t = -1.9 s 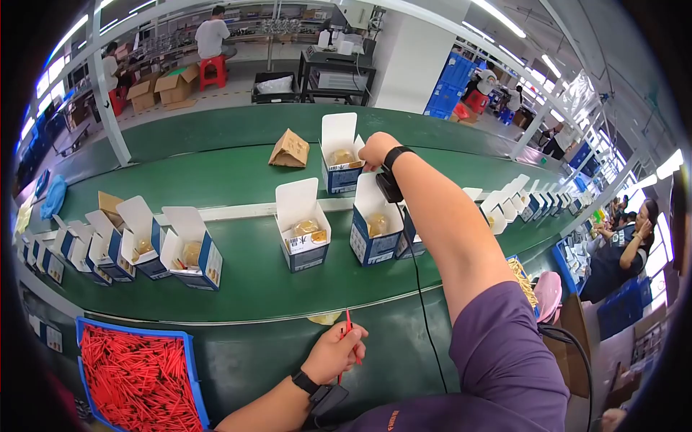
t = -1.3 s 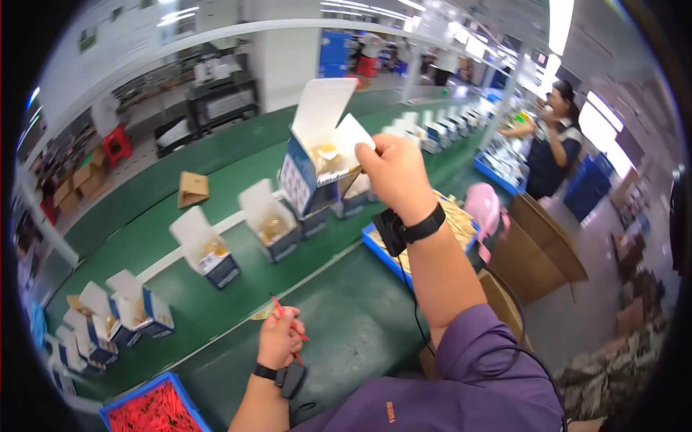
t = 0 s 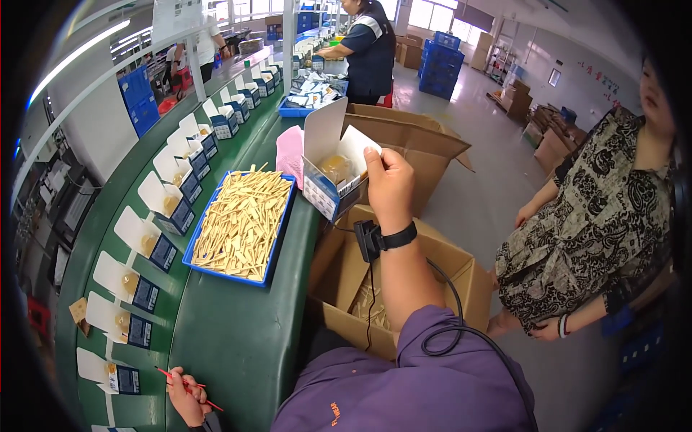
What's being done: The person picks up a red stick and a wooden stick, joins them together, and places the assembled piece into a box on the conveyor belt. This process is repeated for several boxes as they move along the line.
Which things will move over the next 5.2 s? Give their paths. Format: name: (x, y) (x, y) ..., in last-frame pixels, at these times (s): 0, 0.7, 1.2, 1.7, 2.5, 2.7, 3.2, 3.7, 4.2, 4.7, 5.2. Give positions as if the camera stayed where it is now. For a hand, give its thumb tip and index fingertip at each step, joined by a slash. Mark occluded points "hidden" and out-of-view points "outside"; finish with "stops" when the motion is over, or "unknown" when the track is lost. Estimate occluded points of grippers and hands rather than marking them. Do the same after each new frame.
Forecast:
open blue and white box: (122, 323) (122, 323) (122, 323) (122, 323) (126, 327) (120, 320) (95, 315) (94, 297) stops
open blue and white box: (129, 284) (129, 284) (129, 284) (129, 284) (130, 297) (126, 292) (104, 285) (105, 275) stops
open blue and white box: (147, 242) (147, 242) (147, 242) (147, 242) (131, 251) (127, 249) (105, 246) (103, 239) (106, 251) stops
open blue and white box: (168, 206) (168, 206) (168, 206) (168, 206) (168, 206) (168, 206) (168, 206) (168, 206) (157, 237) (129, 224) (115, 221)
bunch of red sticks: (186, 387) (190, 386) (185, 376) (173, 386) (145, 350) (141, 345) (120, 343) (116, 329) (98, 367) hidden (173, 397)
left hand: (169, 371)/(177, 367) (172, 369)/(181, 368) (178, 367)/(186, 365) (165, 378)/(172, 374) (145, 350)/(136, 344) (142, 340)/(131, 333) (113, 336)/(108, 331) (110, 321)/(106, 314) (89, 352)/(86, 340) outside (171, 387)/(184, 384)
right hand: (370, 148)/(371, 163) (375, 150)/(365, 156) (325, 192)/(325, 178) (181, 268)/(182, 262) (135, 281)/(132, 270) (130, 274)/(125, 266) (107, 269)/(106, 263) (106, 260)/(106, 257) (153, 237)/(159, 226) (139, 244)/(143, 234) (115, 252)/(118, 246)

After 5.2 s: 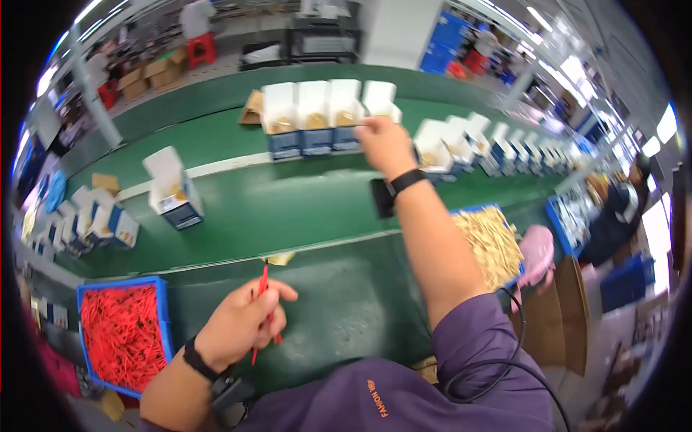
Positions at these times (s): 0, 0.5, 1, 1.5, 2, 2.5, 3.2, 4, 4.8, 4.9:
bunch of red sticks: (264, 302) (339, 323) (314, 305) (308, 288) (309, 278) (295, 287) (302, 295) (299, 292) (298, 273) (323, 279)
wooden stick paired with red stick: hidden hidden hidden hidden (339, 288) (313, 273) (391, 160) hidden hidden hidden
left hand: (276, 298)/(288, 307) (358, 320)/(357, 332) (324, 287)/(326, 297) (308, 266)/(316, 275) (313, 268)/(318, 277) (305, 276)/(305, 284) (309, 275)/(316, 285) (301, 274)/(309, 275) (305, 274)/(313, 271) (319, 283)/(322, 280)
right hand: (356, 137)/(362, 135) (360, 305)/(352, 307) (352, 287)/(348, 287) (479, 240)/(483, 235) (350, 288)/(352, 276) (316, 265)/(318, 264) (402, 147)/(405, 150) (406, 174)/(409, 175) (362, 285)/(362, 280) (337, 291)/(337, 288)

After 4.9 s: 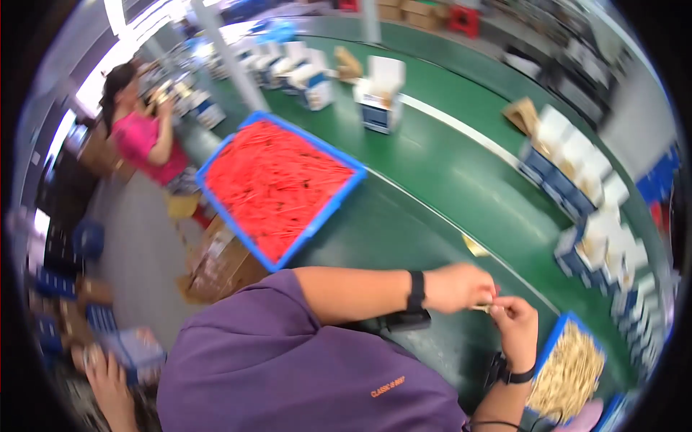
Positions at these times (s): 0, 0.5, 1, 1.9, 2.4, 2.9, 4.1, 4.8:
bunch of red sticks: (492, 292) (457, 267) (411, 236) (372, 251) (401, 267) (404, 264) (459, 281) (411, 258)
wooden stick paired with red stick: (483, 308) (454, 288) (412, 265) (391, 232) (603, 237) (570, 246) hidden hidden
wooden stick paired with red stick: hidden hidden hidden hidden hidden hidden (552, 322) (435, 257)
left hand: (488, 293)/(488, 292) (451, 266)/(456, 245) (416, 242)/(420, 214) (388, 239)/(398, 245) (417, 236)/(423, 246) (418, 235)/(424, 246) (467, 277)/(475, 276) (426, 260)/(422, 269)
right hand: (490, 309)/(490, 307) (458, 259)/(453, 256) (426, 232)/(422, 232) (405, 217)/(403, 219) (614, 235)/(614, 239) (574, 247)/(575, 251) (548, 315)/(548, 312) (432, 256)/(426, 247)

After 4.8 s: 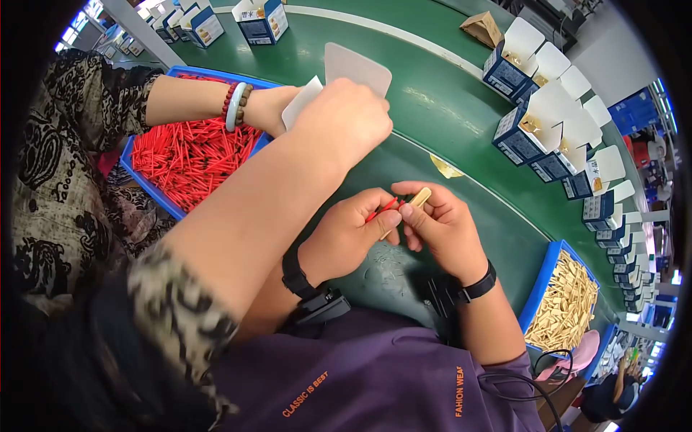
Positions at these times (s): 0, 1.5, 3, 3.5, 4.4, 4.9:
bunch of red sticks: (381, 212) (335, 220) (411, 239) (465, 247) (498, 219) (445, 230)
wooden stick paired with red stick: (411, 205) (309, 63) hidden hidden hidden hidden
wooden stick paired with red stick: hidden hidden hidden hidden (508, 273) (457, 258)
left hand: (400, 212)/(397, 222) (355, 196)/(376, 206) (436, 208)/(448, 213) (484, 232)/(488, 238) (503, 222)/(498, 227) (449, 245)/(449, 235)
right hand: (407, 205)/(398, 194) (310, 53)/(318, 52) (566, 292)/(569, 289) (574, 290)/(576, 287) (531, 280)/(527, 277) (453, 273)/(456, 265)

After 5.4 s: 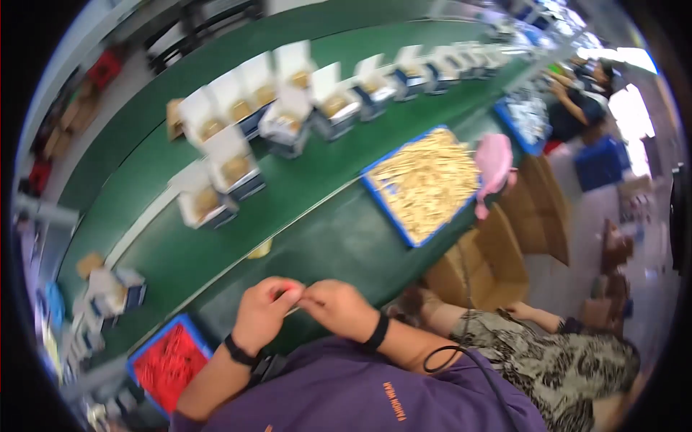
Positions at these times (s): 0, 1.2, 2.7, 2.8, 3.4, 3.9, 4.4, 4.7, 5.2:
open blue and white box: (285, 124) (267, 132) (248, 178) stops
bunch of red sticks: (283, 293) (248, 266) (252, 304) (254, 307) (266, 307) (294, 290) (301, 312) (287, 296) (292, 285)
wooden stick paired with red stick: (295, 306) (260, 247) (246, 180) (245, 182) hidden hidden hidden hidden hidden
left hand: (292, 292)/(294, 290) (254, 260)/(265, 264) (239, 259)/(249, 259) (238, 262)/(248, 263) (240, 265)/(247, 265) (277, 265)/(289, 265) (294, 285)/(302, 279) stops
right hand: (303, 306)/(303, 300) (274, 131)/(276, 123) (255, 169)/(261, 166) (252, 173)/(259, 171) (285, 242)/(284, 238) (301, 304)/(306, 310) (322, 135)/(307, 128) (322, 134)/(307, 125) (337, 300)/(337, 296)

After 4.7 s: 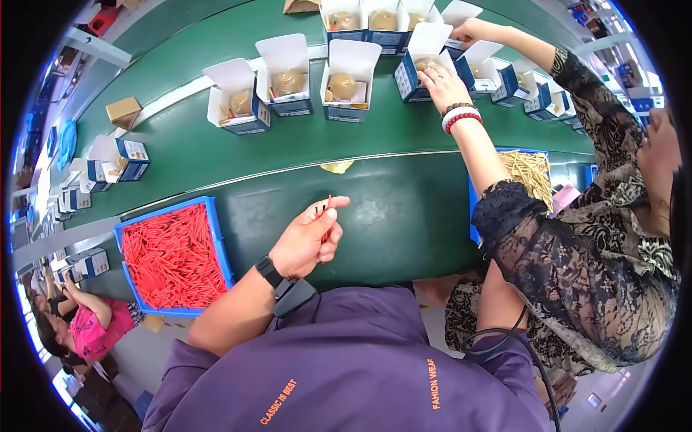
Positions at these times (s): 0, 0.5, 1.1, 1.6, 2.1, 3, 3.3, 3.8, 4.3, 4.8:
bunch of red sticks: (325, 218) (335, 210) (336, 207) (350, 209) (318, 196) (356, 192) (366, 185) (379, 179) (401, 186) (375, 183)
wooden stick paired with red stick: hidden (350, 250) (351, 231) (359, 217) (407, 93) hidden hidden hidden hidden hidden
wooden stick paired with red stick: hidden hidden hidden hidden hidden hidden hidden hidden (417, 185) (453, 100)
left hand: (335, 218)/(345, 210) (338, 215)/(343, 210) (352, 210)/(354, 213) (359, 212)/(359, 213) (325, 195)/(335, 188) (357, 199)/(366, 193) (368, 187)/(374, 186) (381, 185)/(388, 190) (403, 188)/(402, 191) (380, 190)/(385, 186)
right hand: (428, 84)/(417, 70) (374, 245)/(374, 242) (361, 231)/(360, 230) (374, 198)/(370, 200) (412, 90)/(416, 92) (497, 187)/(501, 186) (503, 183)/(505, 189) (507, 179)/(511, 185) (423, 183)/(417, 182) (464, 104)/(465, 104)

